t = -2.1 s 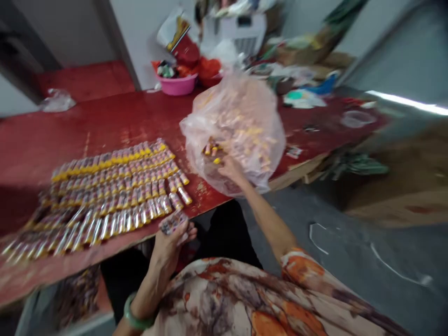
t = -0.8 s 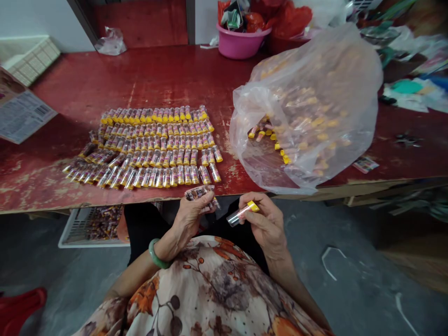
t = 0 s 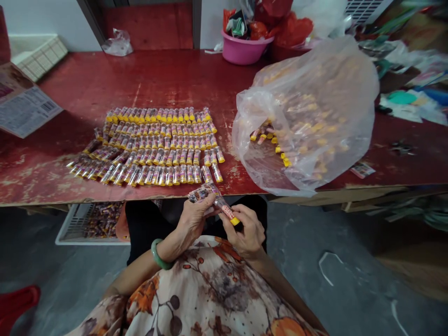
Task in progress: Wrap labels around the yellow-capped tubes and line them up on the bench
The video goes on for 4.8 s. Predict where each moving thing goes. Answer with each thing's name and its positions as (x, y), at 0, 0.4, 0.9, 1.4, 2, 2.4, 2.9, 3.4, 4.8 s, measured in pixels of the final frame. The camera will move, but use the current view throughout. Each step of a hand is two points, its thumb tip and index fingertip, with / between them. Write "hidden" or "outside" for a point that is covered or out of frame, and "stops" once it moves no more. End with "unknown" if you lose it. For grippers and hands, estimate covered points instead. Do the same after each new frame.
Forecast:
stack of printed label sleeves: (201, 194) (199, 195) (204, 200) (203, 198) (200, 196) (188, 190) (160, 197) (167, 196) (200, 192)
yellow-capped tube: (227, 211) (218, 201) (221, 198) (219, 195) (215, 193) (204, 182) (195, 113) (205, 114) (205, 114)
left hand: (216, 193)/(212, 195) (217, 197)/(215, 195) (224, 205)/(222, 199) (221, 200)/(220, 200) (216, 198)/(217, 198) (200, 186)/(206, 199) (168, 189)/(174, 192) (177, 190)/(179, 190) (218, 196)/(210, 198)
right hand: (222, 216)/(230, 213) (229, 219)/(225, 206) (232, 210)/(228, 207) (228, 206)/(226, 201) (225, 205)/(220, 201) (205, 195)/(208, 184) (193, 114)/(197, 114) (222, 122)/(220, 123) (217, 208)/(213, 206)

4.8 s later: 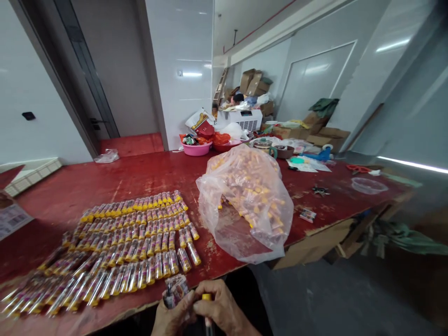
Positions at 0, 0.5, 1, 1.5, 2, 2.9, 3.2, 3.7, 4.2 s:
stack of printed label sleeves: (176, 289) (155, 295) (158, 287) (168, 285) (165, 289) (168, 298) (168, 300) (170, 299) (157, 288)
yellow-capped tube: (208, 313) (197, 306) (203, 300) (209, 294) (194, 302) (192, 292) (192, 291) (193, 288) (185, 274)
left hand: (193, 290)/(189, 296) (170, 289)/(167, 288) (170, 276)/(168, 279) (179, 275)/(179, 277) (180, 288)/(178, 284) (182, 298)/(186, 292) (182, 301)/(189, 293) (183, 301)/(189, 294) (165, 280)/(174, 282)
right hand: (195, 309)/(193, 308) (181, 288)/(184, 294) (200, 304)/(195, 289) (204, 300)/(202, 287) (188, 312)/(186, 312) (195, 308)/(187, 300) (192, 309)/(186, 307) (194, 308)/(187, 308) (173, 280)/(179, 269)

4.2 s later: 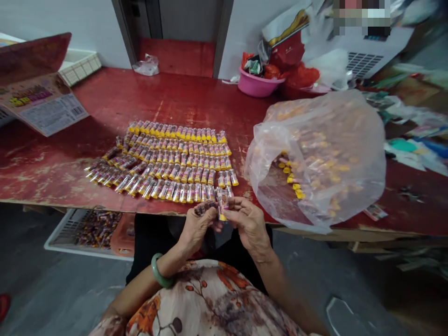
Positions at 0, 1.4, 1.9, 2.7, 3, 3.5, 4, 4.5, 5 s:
stack of printed label sleeves: (205, 208) (204, 215) (219, 212) (205, 216) stops
yellow-capped tube: (223, 205) (224, 137) stops
yellow-capped tube: hidden hidden (270, 219) (237, 225) (245, 242) (235, 237) (235, 239) (229, 240) (235, 244)
left hand: (217, 207)/(219, 209) (220, 217)/(216, 217) (237, 221)/(226, 209) (225, 225)/(217, 217) (223, 221)/(214, 220) (223, 221)/(216, 222) (220, 221)/(217, 221) (225, 228)/(218, 222) (219, 221)/(220, 219)
right hand: (226, 210)/(227, 202) (275, 158)/(279, 158) (273, 217)/(265, 214) (226, 228)/(235, 222) (238, 242)/(238, 235) (234, 242)/(234, 235) (230, 240)/(230, 232) (227, 236)/(224, 234) (234, 240)/(233, 236)

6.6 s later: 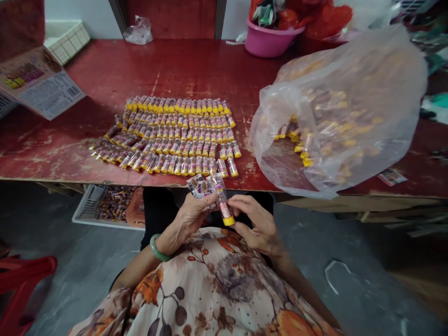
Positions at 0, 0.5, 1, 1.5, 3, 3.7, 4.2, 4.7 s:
stack of printed label sleeves: (199, 186) (201, 189) (197, 186) (187, 183) (121, 195) (192, 186) (209, 177) (204, 178)
yellow-capped tube: (224, 204) (222, 193) (219, 190) (210, 185) hidden (128, 116) stops
left hand: (219, 193)/(217, 190) (225, 201)/(220, 194) (221, 199)/(215, 191) (209, 191)/(206, 186) (128, 190)/(138, 191) (205, 185)/(202, 185) (222, 175)/(217, 173) (218, 177)/(212, 174)
right hand: (236, 218)/(229, 205) (234, 204)/(232, 207) (229, 200)/(226, 203) (217, 195)/(214, 196) unknown

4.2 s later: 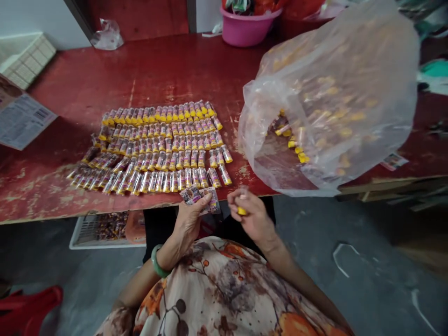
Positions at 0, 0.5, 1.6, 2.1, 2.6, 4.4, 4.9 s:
stack of printed label sleeves: (199, 197) (193, 200) (193, 207) (192, 213) (196, 216) (178, 220) (121, 231)
yellow-capped tube: (242, 205) (232, 209) (218, 224) (212, 217) (216, 216) (193, 212) hidden
left hand: (212, 195)/(207, 191) (208, 199)/(202, 193) (209, 211)/(206, 209) (212, 224)/(211, 212) (215, 228)/(216, 216) (197, 234)/(199, 224) (123, 220)/(137, 225)
right hand: (237, 201)/(236, 199) (227, 202)/(221, 195) (211, 229)/(215, 218) (223, 232)/(217, 235) (227, 235)/(221, 237) (195, 220)/(200, 205) unknown

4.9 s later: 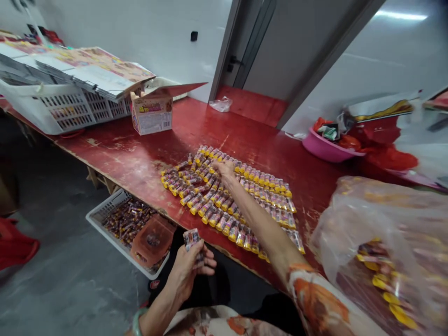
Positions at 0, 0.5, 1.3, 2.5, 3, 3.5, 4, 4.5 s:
stack of printed label sleeves: (193, 245) (198, 247) (280, 277) (308, 285) (301, 282) (294, 282) (290, 277) (299, 284)
yellow-capped tube: hidden hidden hidden outside outside outside (339, 334) (334, 314)
left hand: (205, 237)/(207, 249) (210, 247)/(207, 245) (308, 297)/(285, 283) (337, 305)/(313, 282) (335, 302)/(306, 281) (325, 297)/(302, 284) (322, 300)/(298, 282) (332, 309)/(314, 292)

